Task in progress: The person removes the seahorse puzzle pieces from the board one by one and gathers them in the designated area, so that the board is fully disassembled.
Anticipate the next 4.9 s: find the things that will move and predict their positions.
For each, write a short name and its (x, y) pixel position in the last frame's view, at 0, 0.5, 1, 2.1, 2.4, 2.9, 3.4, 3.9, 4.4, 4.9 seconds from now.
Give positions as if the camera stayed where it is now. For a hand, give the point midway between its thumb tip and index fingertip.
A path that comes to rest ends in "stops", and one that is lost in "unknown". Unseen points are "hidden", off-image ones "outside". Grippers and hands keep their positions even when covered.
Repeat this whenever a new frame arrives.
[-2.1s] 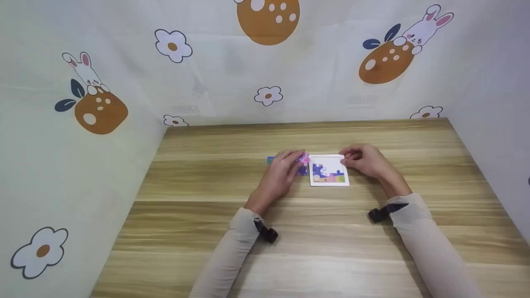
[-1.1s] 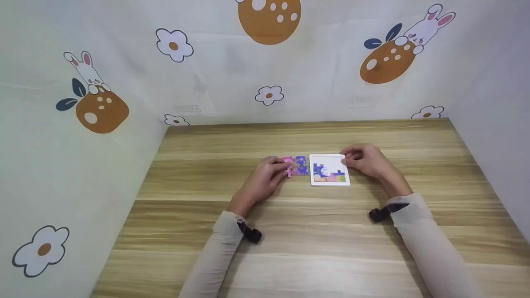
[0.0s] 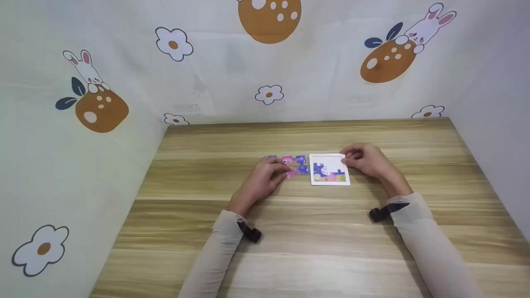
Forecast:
blue and white puzzle piece: (320, 169) (320, 169) (320, 169) (320, 169) (320, 169) (317, 166) (305, 166) (286, 165) (277, 170) (277, 172)
left hand: (286, 175) (292, 174) (309, 171) (316, 170) (316, 170) (313, 168) (300, 167) (282, 166) (271, 172) (271, 176)

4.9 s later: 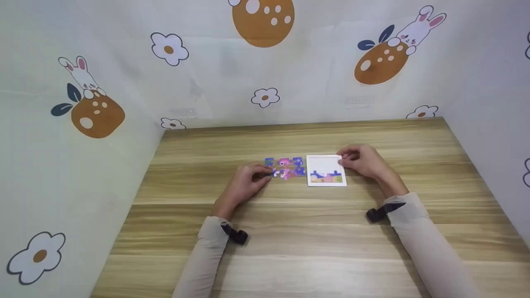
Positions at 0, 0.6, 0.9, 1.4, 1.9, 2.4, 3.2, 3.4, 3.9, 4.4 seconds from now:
left hand: (269, 178) (280, 176) (296, 177) (326, 180) (333, 182) (334, 182) (331, 178) stops

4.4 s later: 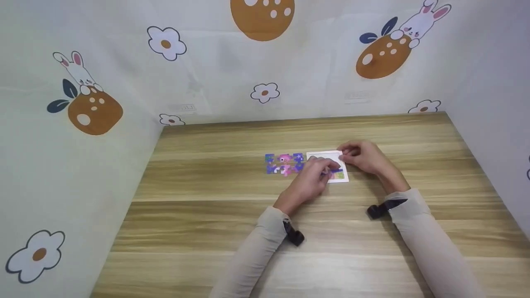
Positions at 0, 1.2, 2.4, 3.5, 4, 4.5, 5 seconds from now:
green and blue corner puzzle piece: (339, 174) (338, 173) (341, 193) stops
left hand: (331, 174) (331, 175) (328, 172) (331, 176) (333, 195) (337, 194) (337, 195)

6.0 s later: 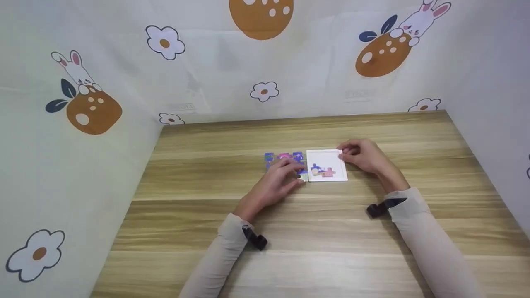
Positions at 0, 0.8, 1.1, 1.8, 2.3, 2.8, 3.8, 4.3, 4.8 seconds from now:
left hand: (301, 178) (299, 179) (299, 178) (311, 176) (319, 175) (318, 175) (321, 172) (324, 176) (325, 176)

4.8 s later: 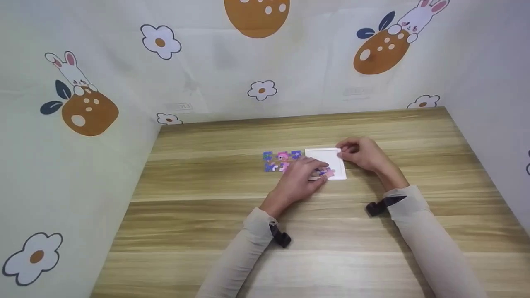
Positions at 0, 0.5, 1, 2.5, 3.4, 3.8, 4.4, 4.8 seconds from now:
pink seahorse tail puzzle piece: (328, 173) (329, 173) (327, 172) (287, 176) stops
left hand: (324, 174) (324, 176) (324, 174) (283, 179) (281, 183) (281, 182) (298, 178) (314, 173)

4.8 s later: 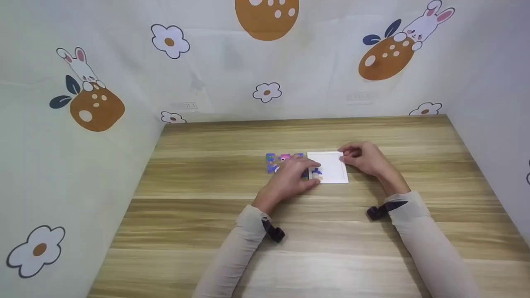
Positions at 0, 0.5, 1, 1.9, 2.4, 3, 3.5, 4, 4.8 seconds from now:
tan and blue corner puzzle piece: (317, 174) (317, 175) (316, 174) (315, 173) (309, 174) (289, 171) (275, 171) (272, 178) (273, 179)
left hand: (316, 176) (317, 178) (318, 178) (314, 177) (306, 177) (285, 171) (273, 171) (270, 179) (270, 179)

